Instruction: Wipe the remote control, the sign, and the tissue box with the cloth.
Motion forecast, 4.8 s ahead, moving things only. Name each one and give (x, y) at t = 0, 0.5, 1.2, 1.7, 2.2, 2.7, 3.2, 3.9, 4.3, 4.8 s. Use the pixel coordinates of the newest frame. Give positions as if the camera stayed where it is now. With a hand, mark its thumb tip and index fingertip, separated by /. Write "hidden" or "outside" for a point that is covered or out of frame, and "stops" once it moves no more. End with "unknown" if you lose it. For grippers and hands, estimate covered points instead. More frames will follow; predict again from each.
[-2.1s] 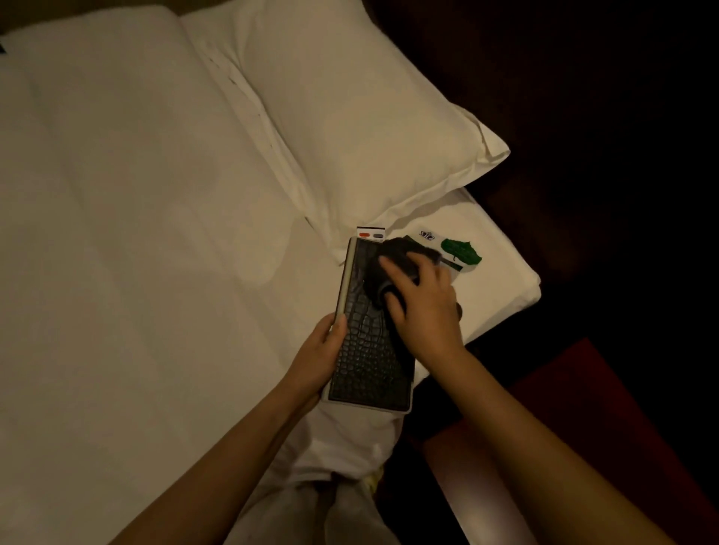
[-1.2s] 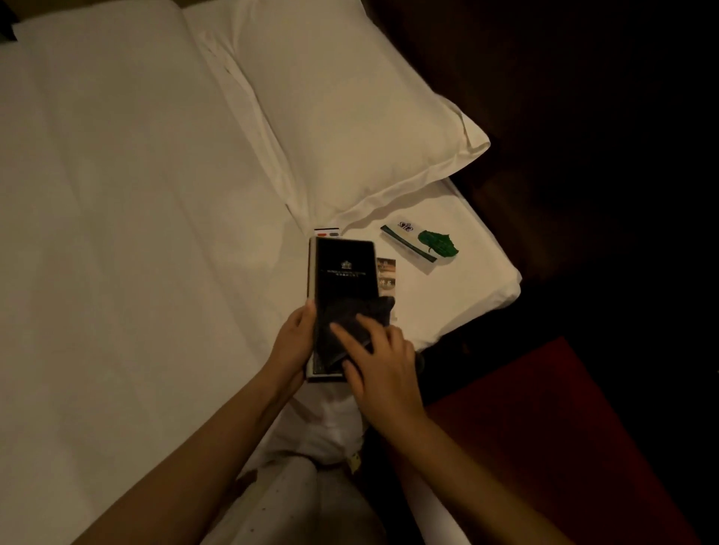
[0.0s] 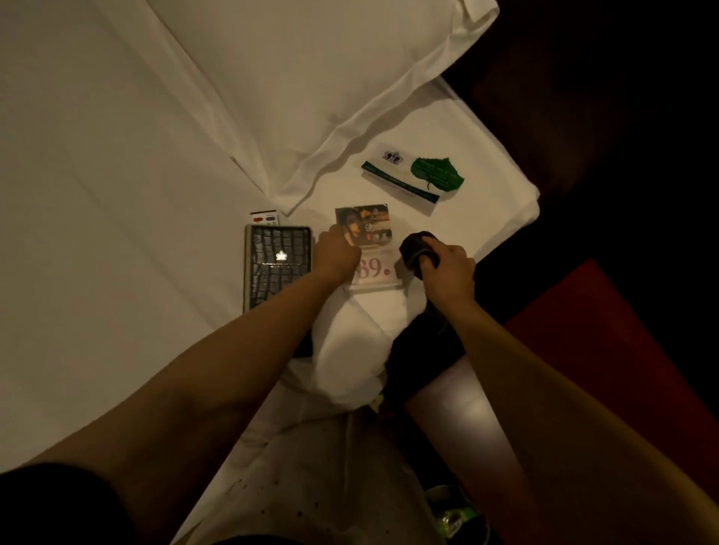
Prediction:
dark cloth: (419, 253) (390, 255) (375, 239) (399, 273) (408, 291) (466, 263) (490, 241) (519, 245) (615, 333) (688, 517)
acrylic sign with photo and number 39: (368, 245) (380, 241) (367, 289) (348, 247) (362, 252) (362, 246) stops
white sign with green leaf: (412, 176) (412, 176) (412, 176) (412, 176) (412, 176) (418, 177) (434, 197) (477, 251) (560, 314) (626, 394)
left hand: (353, 247)/(342, 235) (362, 243)/(367, 239) (356, 268)/(363, 257) (342, 253)/(335, 253) (349, 250)/(348, 246) (374, 164)/(360, 155) (397, 173)/(401, 169) (443, 235)/(449, 237) (531, 295)/(543, 283) (604, 380)/(609, 368)
right hand: (428, 255)/(430, 234) (395, 263)/(397, 236) (375, 245)/(373, 212) (399, 269)/(418, 249) (406, 293)/(422, 274) (463, 268)/(485, 251) (486, 249)/(511, 229) (493, 259)/(512, 225) (589, 346)/(615, 314) (664, 517)/(692, 506)

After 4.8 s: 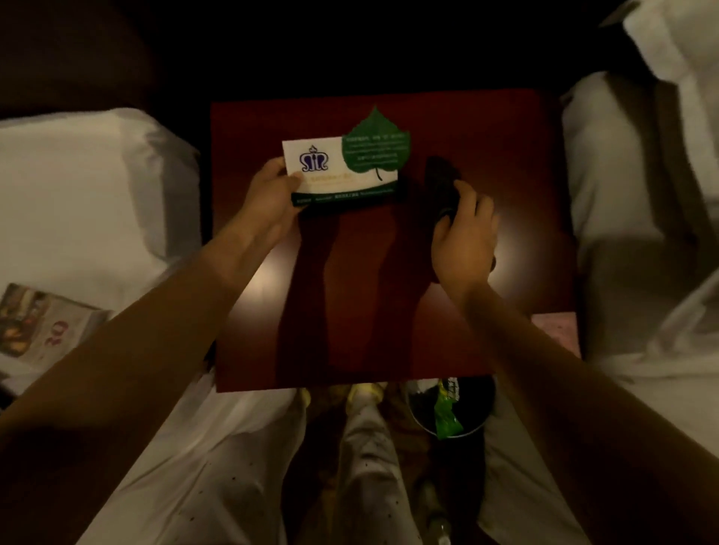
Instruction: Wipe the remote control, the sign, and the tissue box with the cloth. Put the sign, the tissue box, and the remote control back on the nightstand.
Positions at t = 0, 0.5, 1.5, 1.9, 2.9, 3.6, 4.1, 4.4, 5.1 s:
dark cloth: (445, 197) (507, 271) (500, 269) (407, 289) stops
acrylic sign with photo and number 39: (47, 328) (47, 328) (47, 328) (47, 328) (45, 322) (56, 258) (204, 129) (278, 95) (293, 93)
white sign with green leaf: (346, 164) (407, 116) (420, 116) stops
left hand: (300, 179)/(304, 165) (371, 124)/(372, 106) (315, 126)/(314, 100) (225, 197)/(224, 178) (47, 350)/(29, 356) (5, 280)/(8, 277) (157, 165)/(135, 125) (231, 121)/(216, 79) (260, 123)/(237, 75)
right hand: (452, 216)/(461, 181) (447, 289)/(465, 258) (423, 272)/(438, 238) (316, 235)/(330, 205) (50, 314)/(75, 294) (64, 259)/(69, 242) (215, 158)/(214, 123) (285, 141)/(287, 93) (295, 134)/(304, 80)

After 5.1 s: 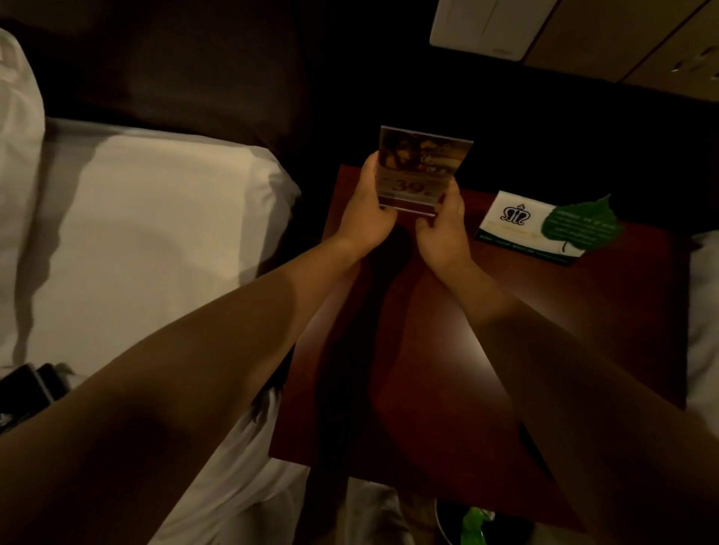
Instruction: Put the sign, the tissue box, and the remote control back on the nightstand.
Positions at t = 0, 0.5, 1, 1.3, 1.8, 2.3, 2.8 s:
black leather tissue box with remote control: (22, 396) (22, 396) (22, 396) (22, 396) (53, 446) (62, 444) (268, 350)
left hand: (395, 204)/(386, 155) (328, 247)/(318, 218) (153, 350)/(155, 331) (25, 433)/(1, 419) (20, 459)/outside (43, 453)/outside (258, 361)/(217, 327)
right hand: (423, 220)/(446, 173) (383, 253)/(400, 230) (225, 320)/(256, 332) (102, 407)/(136, 393) (37, 445)/(75, 419) (47, 442)/(73, 428) (280, 352)/(301, 343)

